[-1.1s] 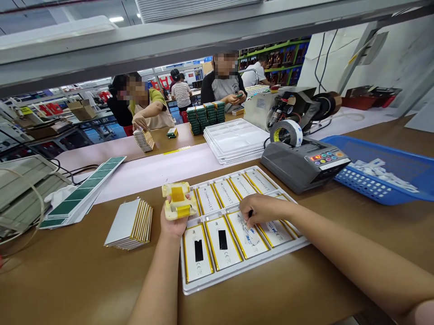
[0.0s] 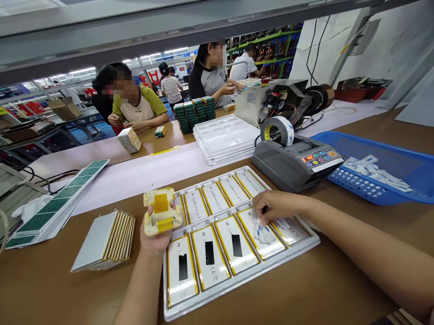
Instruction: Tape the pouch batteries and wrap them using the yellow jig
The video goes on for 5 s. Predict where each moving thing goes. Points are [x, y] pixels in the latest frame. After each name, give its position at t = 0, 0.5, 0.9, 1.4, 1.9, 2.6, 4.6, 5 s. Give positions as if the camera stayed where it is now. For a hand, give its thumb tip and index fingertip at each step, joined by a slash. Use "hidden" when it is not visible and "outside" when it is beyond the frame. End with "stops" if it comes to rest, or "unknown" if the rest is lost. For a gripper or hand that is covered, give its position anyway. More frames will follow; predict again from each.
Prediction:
yellow plastic jig: [161, 210] [162, 209] [161, 210] [161, 210] [163, 209] [165, 210] [154, 213] [148, 219]
black tweezers: [264, 210] [259, 206] [265, 208] [279, 206] [278, 201] [273, 207] [400, 149] [286, 222]
bunch of white tape backing strips: [263, 233] [259, 229] [263, 229] [282, 230] [280, 220] [265, 224] hidden hidden
left hand: [152, 207]/[160, 194] [151, 206]/[158, 194] [152, 206]/[158, 194] [151, 207]/[157, 195] [154, 205]/[161, 195] [158, 206]/[165, 196] [151, 209]/[161, 200] [142, 214]/[153, 199]
right hand: [259, 225]/[262, 221] [255, 219]/[257, 217] [262, 224]/[262, 219] [278, 225]/[277, 220] [279, 211]/[279, 208] [269, 221]/[272, 217] [382, 145]/[400, 146] [295, 214]/[296, 220]

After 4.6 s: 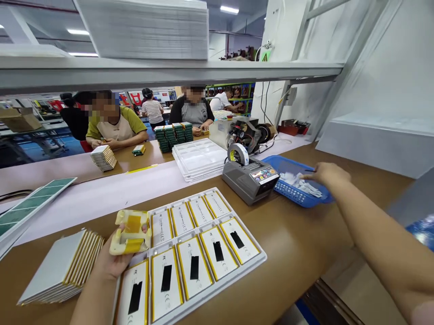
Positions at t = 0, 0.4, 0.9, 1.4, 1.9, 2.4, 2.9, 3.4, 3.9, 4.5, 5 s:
yellow plastic jig: [132, 232] [128, 233] [167, 239] [168, 243] [161, 244] [156, 243] [155, 252] [147, 254] [152, 256] [37, 267] [56, 275]
black tweezers: [310, 172] [245, 228] [249, 230] hidden hidden hidden [214, 204] [178, 225] [222, 217] [221, 221] [223, 223]
pouch battery with black tape strip: [237, 240] [237, 240] [237, 240] [206, 215] [163, 233] [157, 233] [156, 242] [152, 246] [156, 248] hidden hidden
plain yellow-edged pouch battery: [217, 203] [217, 203] [217, 203] [217, 203] [217, 203] [217, 203] [214, 202] [156, 234] [160, 239] hidden hidden
left hand: [129, 227]/[139, 219] [122, 228]/[133, 215] [161, 231]/[173, 221] [155, 230]/[175, 225] [142, 231]/[164, 220] [138, 230]/[159, 219] [135, 235]/[156, 229] [122, 239]/[152, 225] [153, 245]/[162, 229] [60, 260]/[44, 240] [76, 269]/[55, 262]
right hand: [300, 169]/[311, 169] [251, 220]/[253, 225] [246, 228]/[249, 234] [208, 217]/[209, 222] [220, 199]/[223, 199] [220, 200]/[226, 205] [211, 206]/[213, 211] [177, 223]/[184, 228] [218, 213]/[221, 217] [219, 217]/[222, 222] [220, 220]/[220, 223]

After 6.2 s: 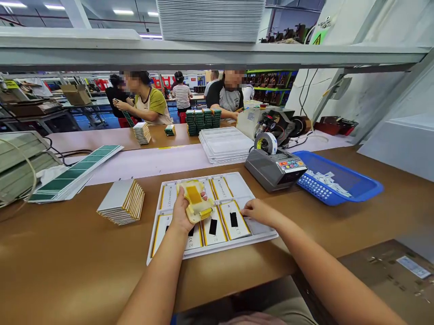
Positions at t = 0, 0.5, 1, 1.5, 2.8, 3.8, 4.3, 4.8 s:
yellow plastic jig: [196, 200] [191, 208] [188, 206] [187, 206] [178, 208] [165, 197] [138, 195] [114, 194]
black tweezers: [244, 215] [235, 198] [228, 186] hidden [224, 224] hidden hidden hidden
pouch battery with black tape strip: [234, 219] [197, 193] [188, 199] [186, 200] [180, 204] [170, 193] hidden hidden
pouch battery with black tape strip: [214, 227] [214, 227] [214, 227] [214, 227] [214, 227] [222, 195] [222, 191] [223, 191]
plain yellow-edged pouch battery: [221, 189] [221, 189] [221, 189] [221, 189] [184, 198] [173, 190] hidden hidden
left hand: [182, 187]/[199, 188] [179, 190]/[197, 186] [169, 191]/[191, 188] [166, 191]/[188, 188] [174, 194]/[182, 186] [169, 184]/[167, 182] unknown
right hand: [240, 212]/[244, 218] [204, 189]/[207, 193] [230, 183]/[230, 183] unknown

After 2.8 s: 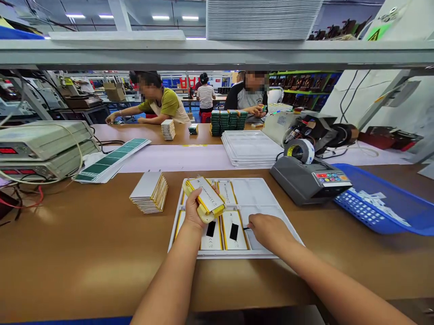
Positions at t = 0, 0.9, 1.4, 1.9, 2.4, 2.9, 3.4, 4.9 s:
yellow plastic jig: [203, 203] [187, 192] [158, 188] [132, 183] [163, 178] [205, 196] [203, 197] [196, 199]
black tweezers: [247, 227] hidden hidden hidden hidden hidden [222, 182] [211, 187]
pouch battery with black tape strip: [205, 200] [199, 186] hidden hidden hidden hidden hidden hidden
pouch battery with black tape strip: [234, 231] [247, 198] [247, 194] [249, 193] [247, 196] [239, 190] [203, 191] [193, 200]
plain yellow-edged pouch battery: [207, 194] [199, 185] hidden hidden hidden [139, 185] stops
plain yellow-edged pouch battery: [227, 192] [227, 192] [227, 192] [227, 192] [227, 192] [227, 192] [227, 192] [196, 197]
left hand: [201, 189]/[208, 182] [198, 179]/[195, 176] unknown
right hand: [253, 223]/[254, 230] [249, 194]/[249, 200] [253, 190]/[251, 197] [253, 190]/[252, 197] [250, 193]/[252, 200] [243, 185]/[245, 193] [224, 179]/[228, 183] [206, 188]/[207, 183]

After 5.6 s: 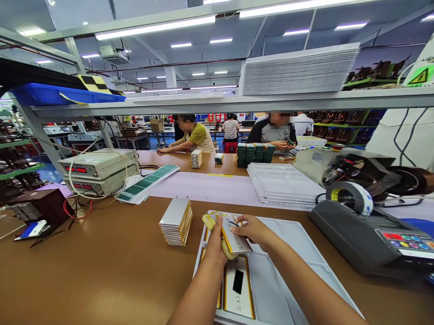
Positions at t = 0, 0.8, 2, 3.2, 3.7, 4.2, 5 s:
yellow plastic jig: [221, 237] [229, 237] [176, 204] stops
black tweezers: [239, 224] [250, 215] hidden hidden [339, 262] [281, 284] [265, 254]
plain yellow-edged pouch battery: [235, 233] [227, 227] hidden hidden hidden hidden hidden
left hand: [223, 216]/[231, 217] [220, 216]/[231, 213] [181, 203]/[178, 189] unknown
right hand: [230, 229]/[234, 223] [242, 219]/[246, 204] unknown

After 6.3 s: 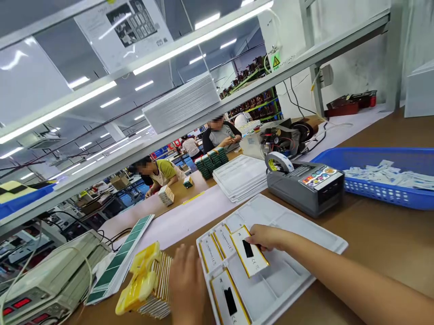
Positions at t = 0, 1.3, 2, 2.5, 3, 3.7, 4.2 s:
yellow plastic jig: [140, 279] [206, 279] [214, 281] [199, 280] [206, 284] [205, 277] [203, 273]
pouch battery with black tape strip: [249, 251] [246, 253] [210, 270] [196, 273] [201, 277] [201, 268] [199, 265]
left hand: [198, 260]/[191, 247] [185, 268]/[202, 259] [190, 266]/[208, 249] [177, 269]/[196, 256] [180, 274]/[201, 265] [182, 264]/[200, 254] [180, 262]/[198, 252]
right hand: [248, 242]/[253, 246] [240, 247]/[249, 250] [216, 256]/[226, 254] [243, 233]/[242, 232] unknown

